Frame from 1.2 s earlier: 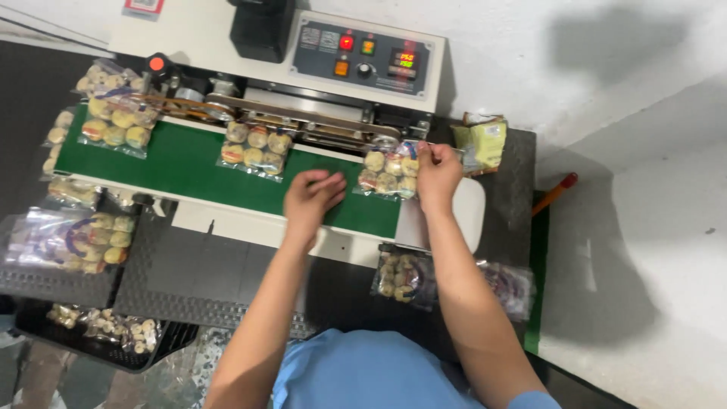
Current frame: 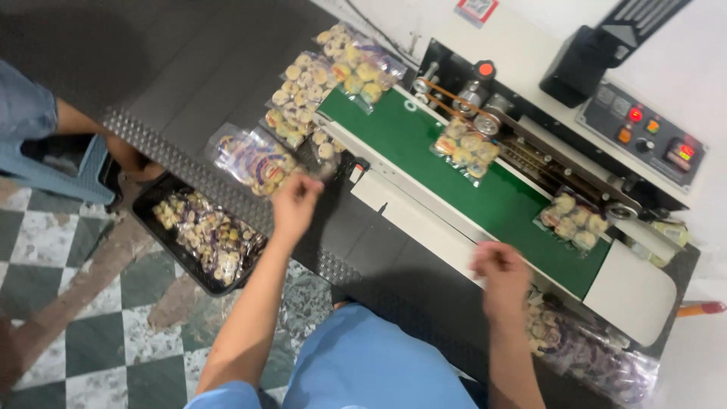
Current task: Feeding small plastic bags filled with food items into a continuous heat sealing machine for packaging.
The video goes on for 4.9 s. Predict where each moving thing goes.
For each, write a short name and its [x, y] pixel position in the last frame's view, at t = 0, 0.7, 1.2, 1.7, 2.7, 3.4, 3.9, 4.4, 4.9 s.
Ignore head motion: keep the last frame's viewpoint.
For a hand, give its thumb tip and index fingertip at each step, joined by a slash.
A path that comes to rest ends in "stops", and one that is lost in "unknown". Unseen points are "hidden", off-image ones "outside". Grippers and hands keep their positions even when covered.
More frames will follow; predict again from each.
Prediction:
clear plastic bag of round pastries: [252, 161] [503, 268] [582, 295] [583, 274] [509, 182] stops
clear plastic bag of round pastries: hidden [269, 164] [269, 164] [269, 164] [269, 164] [260, 161] [440, 260] [586, 310] [659, 309]
left hand: [319, 184]/[314, 186] [543, 266]/[539, 264] [630, 292]/[643, 286] [606, 272]/[611, 271] [419, 215]/[419, 215] [245, 168]/[240, 171] [414, 251]/[430, 249] [574, 291]/[566, 290] [637, 291]/[649, 282]
right hand: [481, 249]/[484, 245] [568, 279]/[572, 269] [688, 310]/[701, 317] [660, 296]/[663, 295] [660, 250]/[659, 247] [631, 292]/[634, 293] [466, 283]/[481, 244] [612, 308]/[619, 312] [684, 322]/[697, 310]

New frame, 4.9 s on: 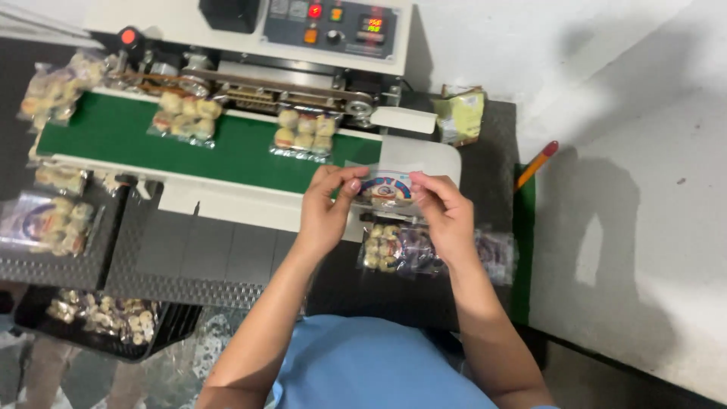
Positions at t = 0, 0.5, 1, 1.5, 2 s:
clear plastic bag of round pastries: [386, 191] [402, 171] [378, 142] [373, 138] [373, 138]
left hand: [360, 184]/[365, 171] [379, 161]/[370, 159] [340, 142]/[329, 141] [75, 240]/[81, 246] [50, 232]/[44, 244]
right hand: [414, 191]/[412, 175] [425, 168]/[431, 169] [412, 117]/[413, 122] [421, 141]/[426, 142] [340, 180]/[345, 182]

